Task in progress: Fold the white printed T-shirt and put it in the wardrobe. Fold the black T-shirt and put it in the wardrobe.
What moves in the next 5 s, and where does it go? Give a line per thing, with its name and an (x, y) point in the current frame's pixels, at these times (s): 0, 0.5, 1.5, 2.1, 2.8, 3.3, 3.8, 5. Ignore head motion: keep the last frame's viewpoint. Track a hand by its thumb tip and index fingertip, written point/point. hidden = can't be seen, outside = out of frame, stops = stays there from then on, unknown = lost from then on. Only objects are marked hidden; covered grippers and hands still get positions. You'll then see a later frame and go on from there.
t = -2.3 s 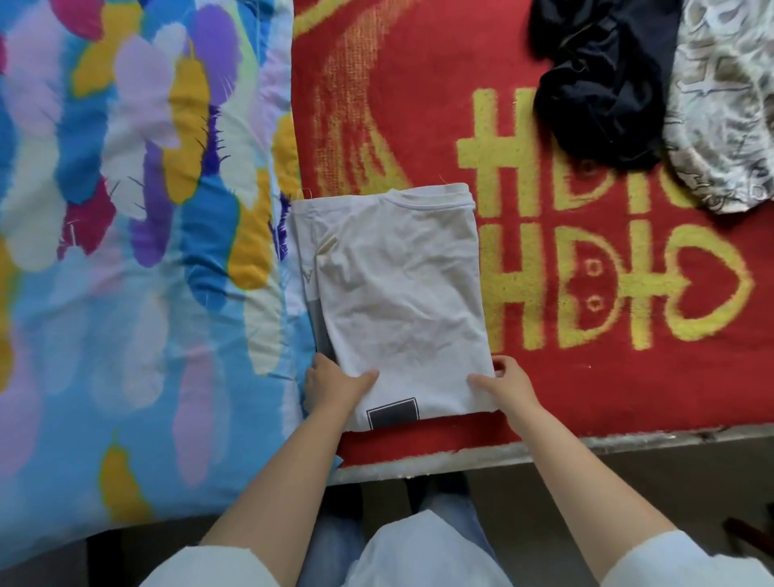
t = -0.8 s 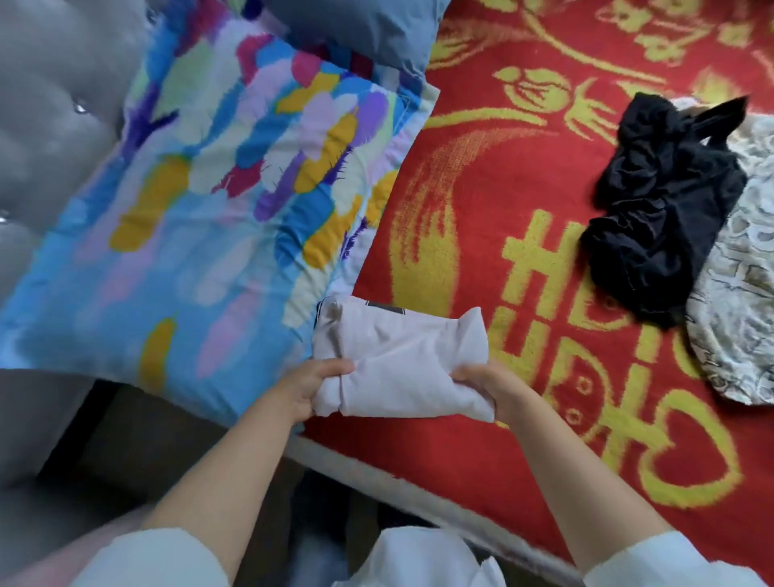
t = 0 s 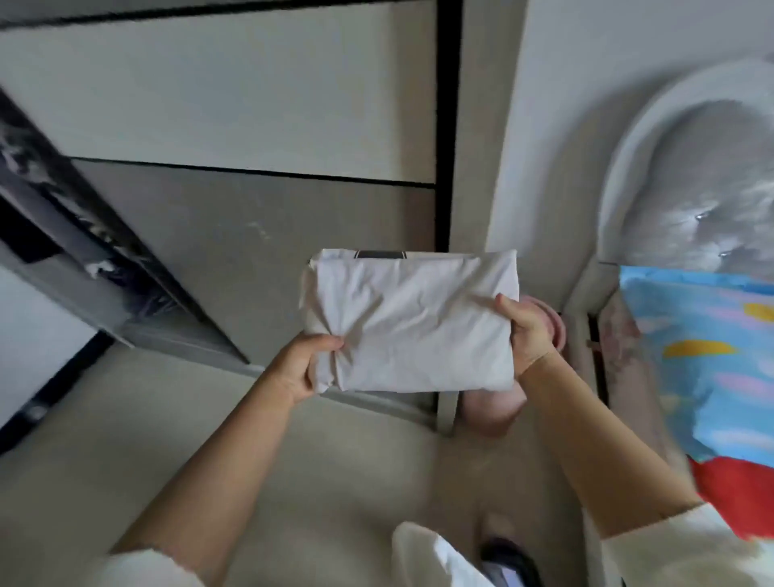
white printed T-shirt: (414, 322) outside outside outside outside outside hidden hidden
left hand: (359, 367)/(365, 335) outside/(12, 235) outside outside outside (16, 59)/(34, 55) (9, 190)/(40, 184) outside
right hand: (492, 311)/(453, 301) (84, 184)/(76, 188) outside outside (119, 16)/(132, 15) outside outside unknown

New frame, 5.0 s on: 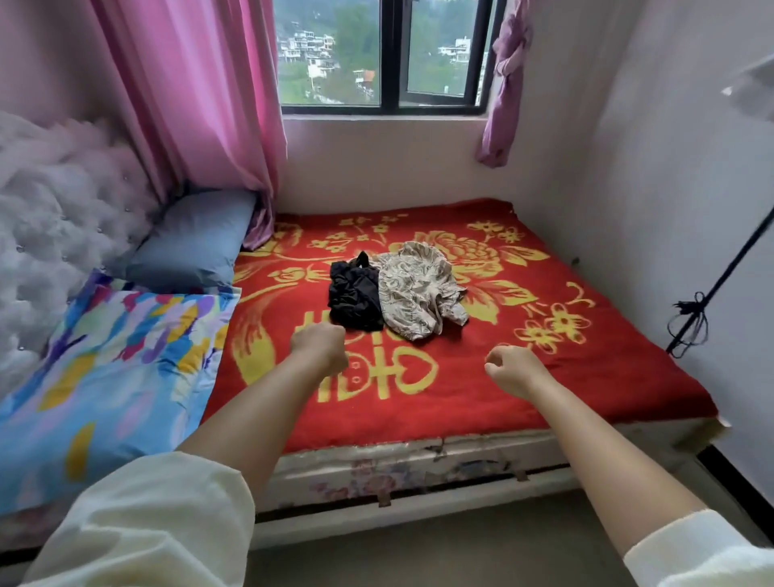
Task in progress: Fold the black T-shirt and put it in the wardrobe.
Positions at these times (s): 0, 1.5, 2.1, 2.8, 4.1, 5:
black T-shirt: (354, 293) (353, 292) (371, 325) (369, 327) (353, 305) (334, 412)
left hand: (339, 347)/(336, 346) (342, 353)/(329, 330) (372, 392)/(364, 400) (350, 307)/(343, 307) (316, 298)/(311, 291) (226, 367)/(219, 360)
right hand: (487, 363)/(485, 364) (367, 350)/(367, 352) (431, 389)/(447, 395) (384, 294)/(373, 283) (395, 280)/(386, 276) (431, 347)/(431, 330)

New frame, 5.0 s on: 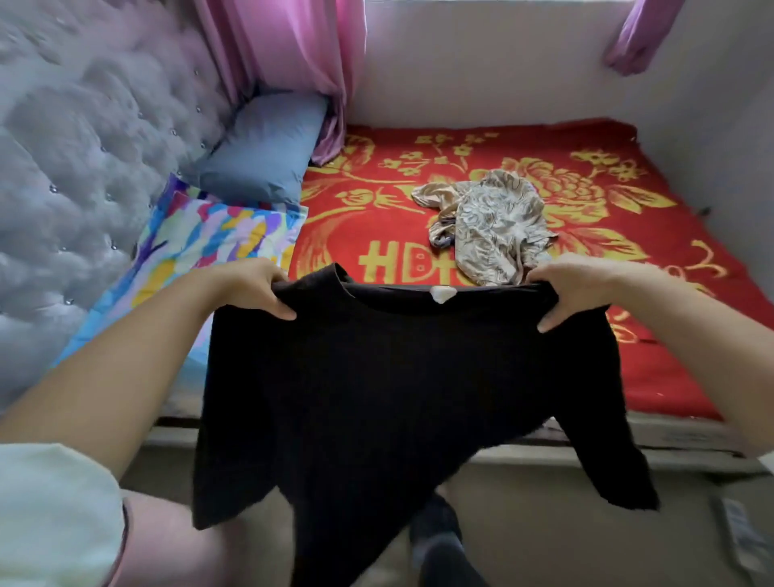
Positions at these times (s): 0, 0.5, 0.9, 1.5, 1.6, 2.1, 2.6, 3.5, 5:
black T-shirt: (405, 387) (404, 287) (403, 289) (394, 298) (395, 303) (391, 321) (389, 312) (376, 291) (399, 372)
left hand: (289, 316)/(282, 309) (301, 213)/(294, 218) (329, 229)/(315, 239) (331, 255)/(317, 255) (331, 264)/(317, 260) (400, 299)/(389, 297) (377, 289)/(373, 279) (303, 255)/(287, 249) (306, 451)/(309, 449)
right hand: (535, 328)/(537, 305) (503, 224)/(502, 229) (471, 229)/(479, 238) (458, 247)/(466, 256) (456, 255)/(465, 262) (473, 303)/(480, 317) (424, 326)/(420, 302) (383, 293)/(390, 304) (508, 445)/(506, 449)

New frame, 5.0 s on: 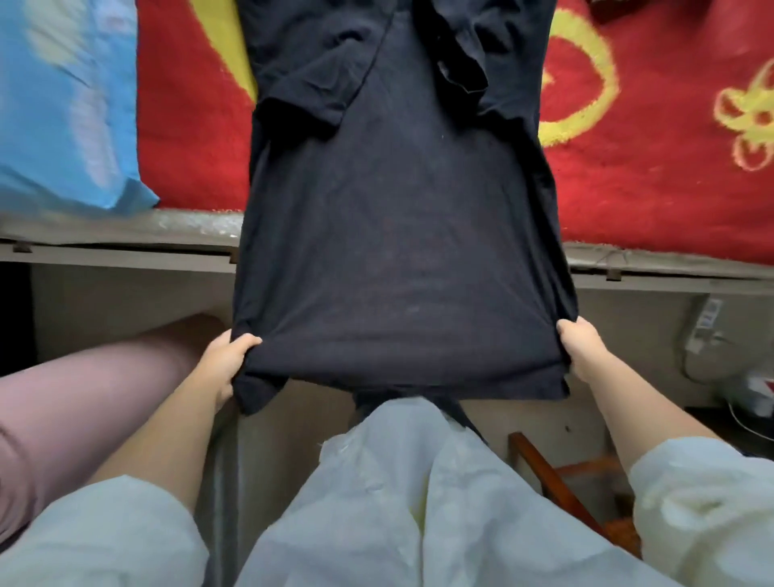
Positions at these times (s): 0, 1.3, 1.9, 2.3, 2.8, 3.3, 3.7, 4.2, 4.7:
black T-shirt: (405, 206) (401, 72) (400, 72) (405, 79) (404, 58) (399, 66) (386, 36) (298, 25) (293, 59)
left hand: (262, 339)/(266, 335) (242, 40)/(236, 75) outside outside outside (339, 20)/outside (345, 49)/(331, 19) (214, 110)/(212, 123) (269, 160)/(269, 176)
right hand: (556, 327)/(548, 323) (535, 95)/(539, 104) outside outside outside (508, 110)/(532, 113) (489, 24)/outside (311, 107)/(318, 103) (354, 161)/(356, 169)

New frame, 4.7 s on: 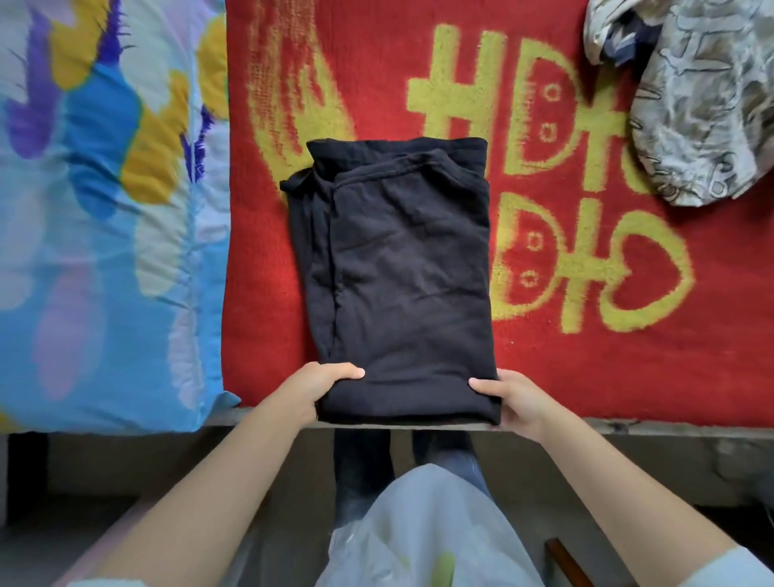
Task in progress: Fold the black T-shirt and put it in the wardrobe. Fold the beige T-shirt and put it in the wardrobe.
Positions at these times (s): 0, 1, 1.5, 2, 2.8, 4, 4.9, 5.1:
black T-shirt: (399, 284) (399, 248) (403, 253) (351, 94) (327, 90) stops
beige T-shirt with dark trim: (619, 30) (619, 30) (619, 30) (619, 30) outside (731, 214) hidden hidden
left hand: (366, 379)/(358, 379) (360, 245)/(333, 241) (362, 259)/(346, 238) (295, 119)/(241, 80) (427, 161)/(418, 99) (580, 275)/(568, 268) unknown
right hand: (459, 386)/(451, 379) (457, 245)/(468, 252) (460, 247)/(459, 250) (487, 127)/(484, 135) (622, 58)/(618, 98) (768, 386)/outside unknown

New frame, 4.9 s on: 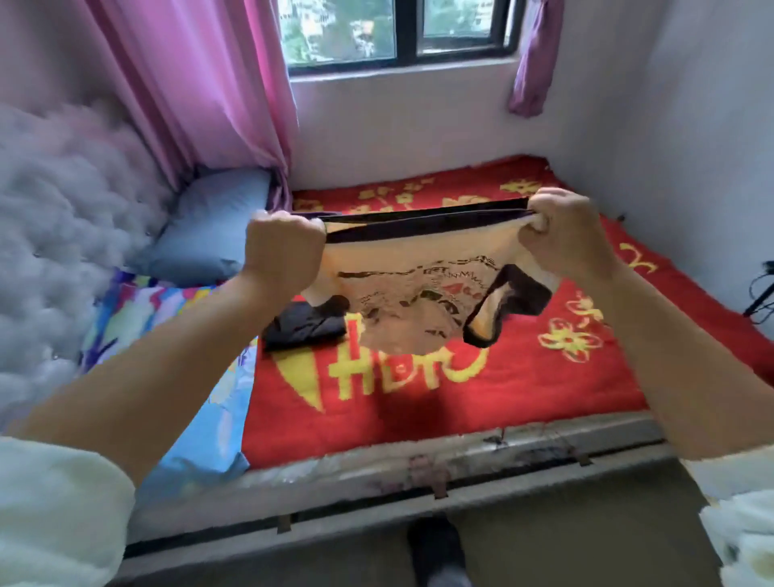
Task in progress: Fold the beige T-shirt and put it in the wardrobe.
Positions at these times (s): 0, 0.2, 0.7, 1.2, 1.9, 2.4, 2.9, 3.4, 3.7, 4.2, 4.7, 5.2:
beige T-shirt with dark trim: (417, 284) (414, 298) (412, 303) (408, 289) (416, 339) (386, 334) (387, 345) (377, 332) (367, 311) (305, 318) stops
letter-patterned shirt: (455, 272) (455, 272) (455, 272) (455, 272) (455, 272) (455, 272) (455, 272) (455, 272) (455, 272) (455, 272) (439, 327) (418, 348)
left hand: (283, 292)/(288, 272) (237, 186)/(245, 165) (308, 221)/(328, 213) (358, 269)/(365, 271) (394, 371)/(385, 354) (351, 369)/(341, 377) (386, 369)/(389, 367) (362, 334)/(344, 354) (353, 312)/(345, 309) (339, 327)/(334, 320) (415, 322)/(398, 323) (375, 343)/(367, 339)
right hand: (530, 222)/(530, 235) (554, 132)/(531, 114) (453, 200)/(465, 181) (451, 259)/(442, 256) (465, 332)/(480, 330) (372, 354)/(370, 353) (415, 351)/(417, 356) (400, 317)/(417, 318) (383, 299)/(382, 297) (409, 315)/(420, 291) (438, 390)/(442, 399) (434, 323)/(437, 324)

